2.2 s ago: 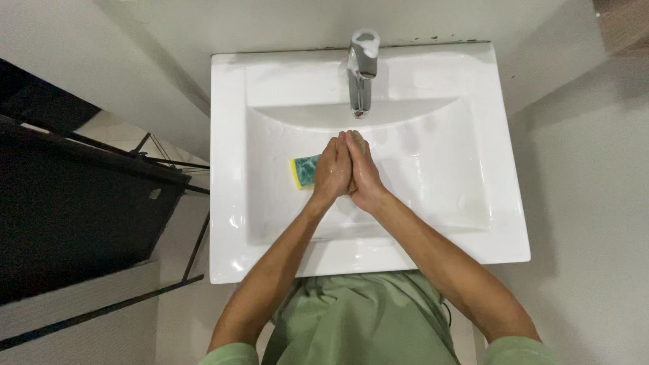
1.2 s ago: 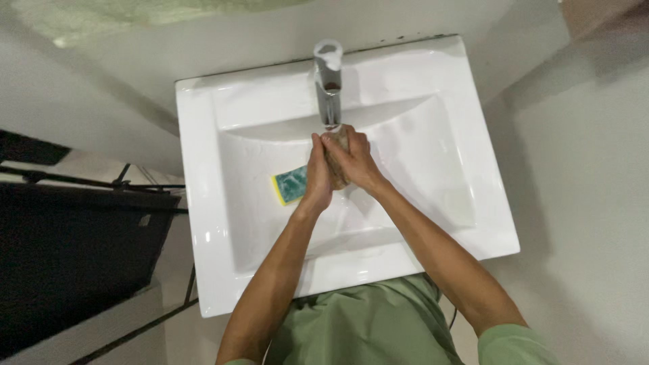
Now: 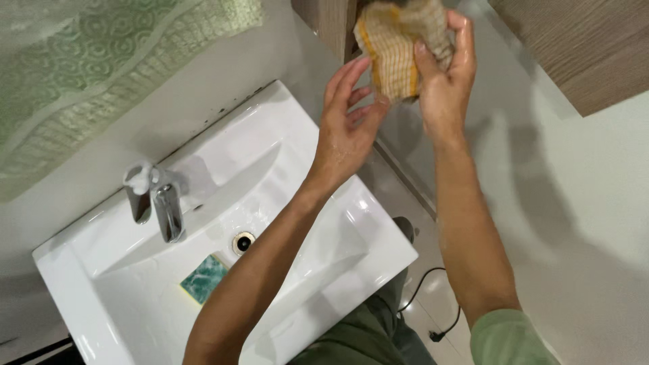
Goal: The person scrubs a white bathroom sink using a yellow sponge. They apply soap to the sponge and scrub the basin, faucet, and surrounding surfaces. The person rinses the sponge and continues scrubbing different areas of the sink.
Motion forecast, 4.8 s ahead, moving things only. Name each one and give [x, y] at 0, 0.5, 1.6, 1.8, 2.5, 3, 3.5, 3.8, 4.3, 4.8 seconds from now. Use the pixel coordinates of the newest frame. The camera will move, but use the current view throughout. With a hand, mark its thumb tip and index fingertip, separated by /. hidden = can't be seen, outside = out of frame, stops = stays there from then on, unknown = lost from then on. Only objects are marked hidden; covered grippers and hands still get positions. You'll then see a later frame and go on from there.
yellow and green sponge: [204, 280] [204, 280] [204, 280] [204, 280] [204, 280] [204, 280] [204, 280] [204, 280] [214, 258] [218, 256]
beige checked cloth: [403, 48] [356, 46] outside outside outside hidden hidden hidden hidden hidden
wooden cabinet door: [583, 46] [583, 46] [576, 17] [573, 13] outside outside outside [380, 4] stops
left hand: [382, 106]/[365, 62] [367, 121]/[372, 101] [311, 123]/[319, 110] [309, 128]/[317, 118] [316, 132]/[323, 122] [358, 95]/[359, 72] [276, 224]/[280, 210] [219, 251]/[207, 233] [225, 251]/[219, 225] [207, 235]/[205, 229]
right hand: [415, 43]/[427, 19] [363, 17]/[363, 19] outside outside outside outside outside [309, 115]/[303, 109] [244, 263]/[221, 248] [249, 249]/[237, 248]

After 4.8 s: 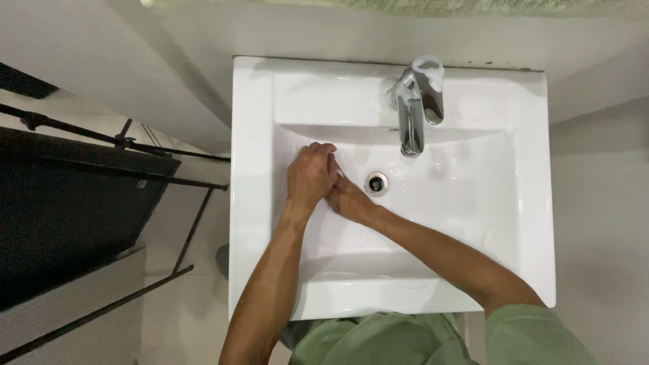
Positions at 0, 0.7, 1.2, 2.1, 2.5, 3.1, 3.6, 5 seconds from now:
yellow and green sponge: [350, 191] [353, 188] [369, 191] [415, 199] [420, 189] [411, 182] [477, 77] [553, 62]
chrome faucet handle: [430, 89] [430, 89] [430, 89] [428, 81] [427, 66] stops
left hand: [331, 159]/[332, 151] [345, 167]/[342, 162] [347, 173]/[348, 169] [431, 111]/[448, 100] [427, 90]/[449, 80] [371, 146]/[372, 145] [376, 157]/[370, 159] [373, 161]/[370, 156]
right hand: [335, 191]/[327, 183] [357, 195]/[347, 178] [359, 191]/[348, 171] [396, 146]/[376, 146] [388, 138]/[373, 144] [381, 140]/[369, 146] [421, 107]/[430, 81] [478, 84]/[480, 70]

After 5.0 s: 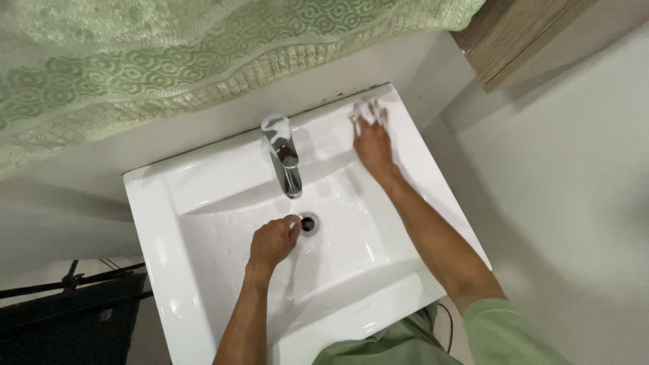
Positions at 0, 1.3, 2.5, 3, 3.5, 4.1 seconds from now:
yellow and green sponge: [367, 113] [350, 126] [370, 110] [385, 105] [394, 127] [406, 148]
left hand: [299, 224]/[296, 220] [268, 203]/[252, 181] [271, 208]/[255, 178] [272, 206]/[255, 176] stops
right hand: [356, 131]/[353, 121] [340, 143]/[336, 136] [369, 122]/[367, 114] [388, 125]/[384, 109] [394, 138]/[391, 126] [411, 161]/[404, 145]

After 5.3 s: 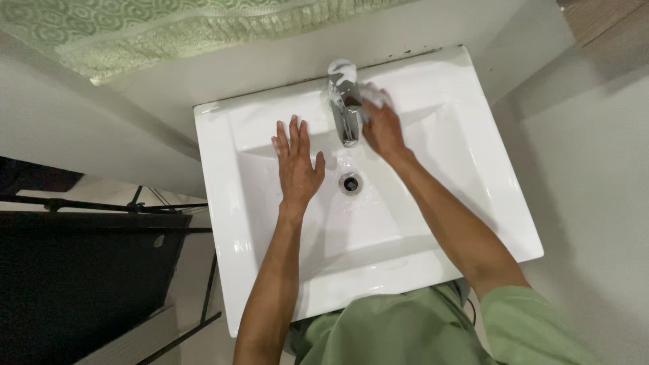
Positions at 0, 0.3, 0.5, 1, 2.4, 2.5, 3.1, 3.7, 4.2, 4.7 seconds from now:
yellow and green sponge: [374, 99] [375, 116] [334, 130] [335, 110] [348, 130] [355, 124] [342, 125] [350, 157] [352, 154] [347, 142]
left hand: [320, 156]/[303, 124] [319, 156]/[302, 125] [318, 156]/[302, 124] [326, 138]/[322, 118] [291, 135]/[304, 129] [289, 137]/[302, 130] [302, 143]/[304, 135] [312, 144]/[316, 140] [305, 140]/[311, 136] [306, 140]/[311, 136]
right hand: [370, 119]/[366, 102] [364, 124]/[360, 114] [341, 135]/[335, 125] [351, 115]/[345, 103] [337, 122]/[338, 111] [333, 138]/[351, 111] [324, 130]/[329, 120] [332, 155]/[332, 144] [334, 149]/[337, 142] [333, 146]/[332, 134]

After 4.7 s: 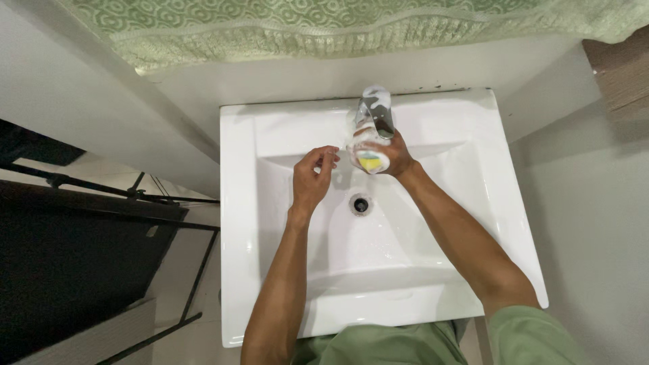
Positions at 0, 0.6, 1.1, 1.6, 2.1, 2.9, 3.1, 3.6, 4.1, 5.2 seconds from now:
yellow and green sponge: [370, 160] [369, 172] [374, 185] [368, 170] [369, 159] [367, 168] [370, 167] [381, 165] [375, 165] [366, 161]
left hand: [331, 151]/[336, 148] [333, 151]/[337, 148] [326, 149]/[332, 146] [329, 151]/[334, 148] [330, 151]/[336, 148] [331, 151]/[337, 147] [330, 149]/[337, 144] [330, 149]/[336, 146] [350, 154]/[355, 147] [307, 146]/[315, 142]
right hand: [355, 161]/[357, 150] [353, 165]/[359, 161] [353, 176]/[360, 169] [353, 159]/[359, 148] [347, 154]/[358, 147] [349, 165]/[356, 153] [348, 170]/[360, 157] [366, 162]/[366, 150] [398, 139]/[366, 137] [362, 131]/[364, 134]

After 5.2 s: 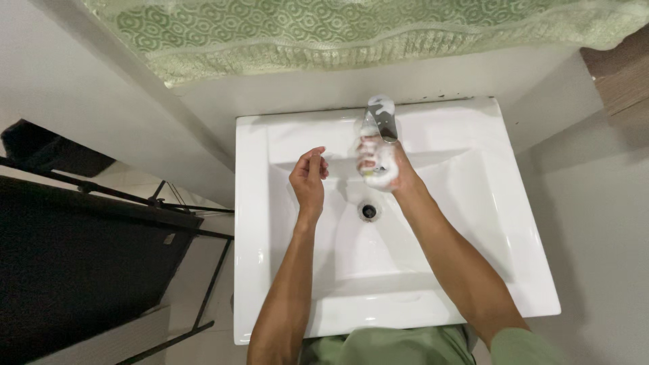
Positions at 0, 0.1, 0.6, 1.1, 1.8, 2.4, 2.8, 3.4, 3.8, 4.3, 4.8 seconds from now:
yellow and green sponge: [373, 167] [374, 173] [374, 169] [381, 177] [380, 181] [310, 156] [297, 154] [333, 156] [338, 154] [343, 153] [344, 153]
left hand: [317, 153]/[325, 150] [318, 153]/[326, 149] [320, 155]/[327, 150] [335, 158]/[341, 152] [361, 165]/[371, 174] [293, 169]/[302, 175] [282, 170]/[289, 178] [314, 165]/[324, 164] [322, 163]/[333, 160] [328, 163]/[337, 160] [331, 164]/[339, 163]
right hand: [370, 139]/[371, 142] [371, 152]/[371, 154] [369, 149]/[371, 153] [369, 152]/[370, 156] [393, 156]/[374, 162] [386, 149]/[374, 143] [394, 170]/[379, 165] [391, 167]/[376, 159] [393, 180]/[379, 170] [382, 168]/[377, 171] [390, 152]/[375, 153]

